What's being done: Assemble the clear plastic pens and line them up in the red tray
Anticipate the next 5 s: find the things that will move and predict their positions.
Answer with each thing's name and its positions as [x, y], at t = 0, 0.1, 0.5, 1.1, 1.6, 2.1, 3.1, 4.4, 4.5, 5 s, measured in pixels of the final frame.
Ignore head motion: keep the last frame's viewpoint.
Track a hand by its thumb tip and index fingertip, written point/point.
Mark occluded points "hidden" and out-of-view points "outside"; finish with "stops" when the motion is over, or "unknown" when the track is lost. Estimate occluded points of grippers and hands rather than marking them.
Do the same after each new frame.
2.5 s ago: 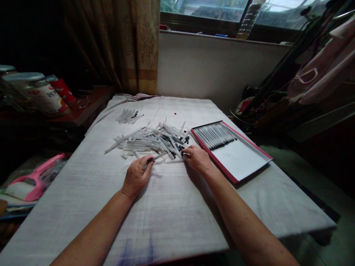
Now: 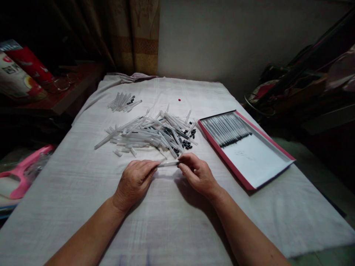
clear plastic pen barrel: [165, 165] [165, 165] [166, 165] [166, 165] [165, 165] [164, 164] [99, 151] [147, 170] [147, 170] [148, 175]
small black pen tip: [179, 163] [179, 163] [179, 164] [179, 164] [177, 164] [176, 163] [82, 148] hidden hidden hidden
clear pen cap: hidden hidden hidden hidden hidden hidden [148, 161] [160, 165] [159, 166] [158, 172]
left hand: [155, 170]/[161, 164] [156, 171]/[161, 164] [156, 171]/[160, 165] [155, 171]/[159, 165] [155, 171]/[160, 165] [153, 167]/[157, 162] [94, 149]/[95, 147] [145, 178]/[148, 171] [144, 177]/[148, 169] [144, 180]/[149, 175]
right hand: [179, 165]/[177, 162] [180, 165]/[178, 167] [180, 165]/[179, 169] [180, 166]/[178, 166] [179, 167]/[177, 167] [176, 159]/[180, 175] [144, 159]/[147, 172] [159, 163]/[162, 160] [157, 166]/[160, 162] [154, 175]/[156, 173]

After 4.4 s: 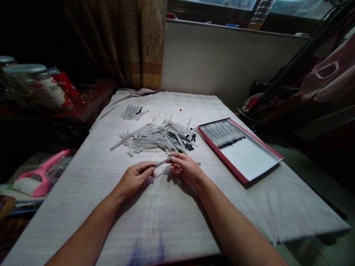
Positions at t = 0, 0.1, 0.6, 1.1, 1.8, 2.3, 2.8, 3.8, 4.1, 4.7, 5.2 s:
clear plastic pen barrel: [158, 165] [158, 165] [158, 171] [157, 168] [229, 120] [233, 125] [233, 125] hidden hidden hidden hidden
clear plastic pen barrel: [186, 163] [186, 163] [186, 163] [186, 163] [186, 163] [186, 163] [186, 163] [181, 160] [165, 162] [159, 159] [159, 157]
clear pen cap: [169, 160] [168, 161] [167, 167] [167, 164] [227, 113] [231, 120] [230, 120] hidden hidden hidden hidden
left hand: [157, 170]/[158, 167] [157, 170]/[158, 166] [155, 175]/[159, 172] [157, 171]/[160, 170] [153, 164]/[153, 163] [146, 155]/[144, 156] [146, 155]/[145, 156] [154, 165]/[155, 157] [158, 168]/[161, 163] [153, 164]/[156, 158] [152, 163]/[156, 158]
right hand: [168, 158]/[170, 157] [167, 160]/[168, 159] [164, 169]/[165, 169] [163, 167]/[164, 165] [224, 116]/[223, 121] [230, 128]/[228, 125] [227, 126]/[225, 124] [189, 163]/[186, 164] [173, 159]/[171, 159] [195, 142]/[195, 143] [206, 143]/[203, 144]

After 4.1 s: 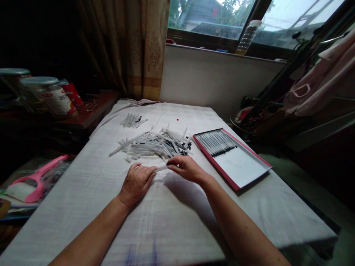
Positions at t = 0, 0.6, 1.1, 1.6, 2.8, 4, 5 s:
clear plastic pen barrel: [161, 168] [156, 164] [156, 164] [158, 164] [156, 164] [160, 167] [161, 169]
thin black ink refill: hidden hidden [193, 154] [180, 159] hidden hidden hidden
small black pen tip: hidden hidden hidden hidden [188, 155] [172, 165] [172, 167]
left hand: [155, 174]/[157, 169] [150, 170]/[153, 164] [149, 169]/[154, 164] [150, 170]/[154, 165] [150, 170]/[153, 165] [153, 172]/[156, 168] [153, 174]/[158, 169]
right hand: [169, 165]/[167, 166] [190, 150]/[190, 151] [200, 150]/[198, 152] [195, 152]/[192, 154] [187, 157]/[189, 156] [173, 168]/[171, 165] [171, 171]/[169, 170]

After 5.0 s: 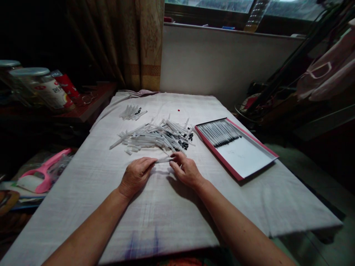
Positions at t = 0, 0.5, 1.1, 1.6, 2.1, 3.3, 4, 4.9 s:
clear plastic pen barrel: [161, 160] [161, 161] [160, 160] [161, 161] [161, 162] [119, 145] [157, 161] [158, 165]
clear pen cap: hidden hidden hidden hidden hidden hidden [173, 156] [165, 162]
left hand: [153, 166]/[157, 161] [153, 166]/[157, 161] [153, 167]/[158, 161] [153, 167]/[158, 162] [153, 167]/[158, 162] [121, 147]/[126, 146] [153, 168]/[157, 161] [156, 171]/[160, 165]
right hand: [171, 162]/[170, 161] [173, 163]/[171, 162] [172, 163]/[171, 161] [172, 163]/[170, 162] [171, 163]/[170, 166] [139, 149]/[138, 148] [171, 158]/[172, 156] [162, 163]/[164, 164]

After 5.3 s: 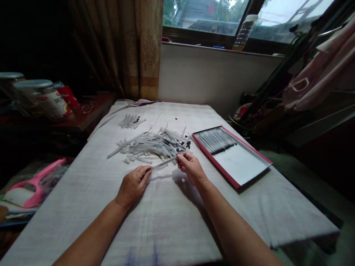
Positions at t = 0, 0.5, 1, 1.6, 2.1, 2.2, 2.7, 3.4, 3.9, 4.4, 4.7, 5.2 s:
clear plastic pen barrel: [164, 163] [206, 132] [228, 135] [226, 134] hidden hidden hidden hidden hidden hidden hidden hidden
clear plastic pen barrel: hidden hidden hidden hidden hidden hidden [170, 162] [144, 158] [152, 165] [153, 169] stops
thin black ink refill: hidden hidden hidden hidden hidden hidden hidden hidden [189, 151] [175, 160] [170, 165] hidden
clear pen cap: [177, 157] [207, 120] hidden hidden hidden hidden hidden hidden hidden hidden hidden hidden
left hand: [151, 172]/[153, 169] [151, 173]/[154, 170] [149, 169]/[151, 168] [150, 169]/[152, 168] [149, 169]/[152, 168] [149, 170]/[152, 168] [150, 169]/[152, 165] [143, 164]/[146, 164] [151, 173]/[155, 164] [151, 174]/[155, 167] [152, 175]/[157, 168] [152, 174]/[153, 169]
right hand: [174, 156]/[175, 159] [202, 136]/[200, 135] [225, 137]/[226, 135] [223, 135]/[223, 135] [183, 146]/[182, 145] [180, 155]/[179, 151] [175, 167]/[170, 163] [188, 151]/[188, 150] [195, 149]/[194, 149] [189, 151]/[188, 152] [181, 156]/[177, 158] [180, 161]/[175, 158]

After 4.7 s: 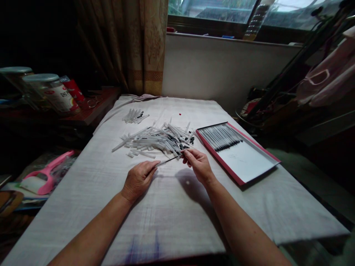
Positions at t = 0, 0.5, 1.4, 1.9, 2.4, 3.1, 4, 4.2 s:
clear plastic pen barrel: [157, 165] [157, 163] [160, 164] [160, 165] [161, 167] stops
right hand: [184, 151]/[180, 153] [182, 156]/[178, 153] [172, 163]/[173, 162] [169, 165]/[167, 164] [168, 165]/[168, 169] [169, 168]/[172, 175] [170, 168]/[170, 171] [170, 169]/[169, 168]

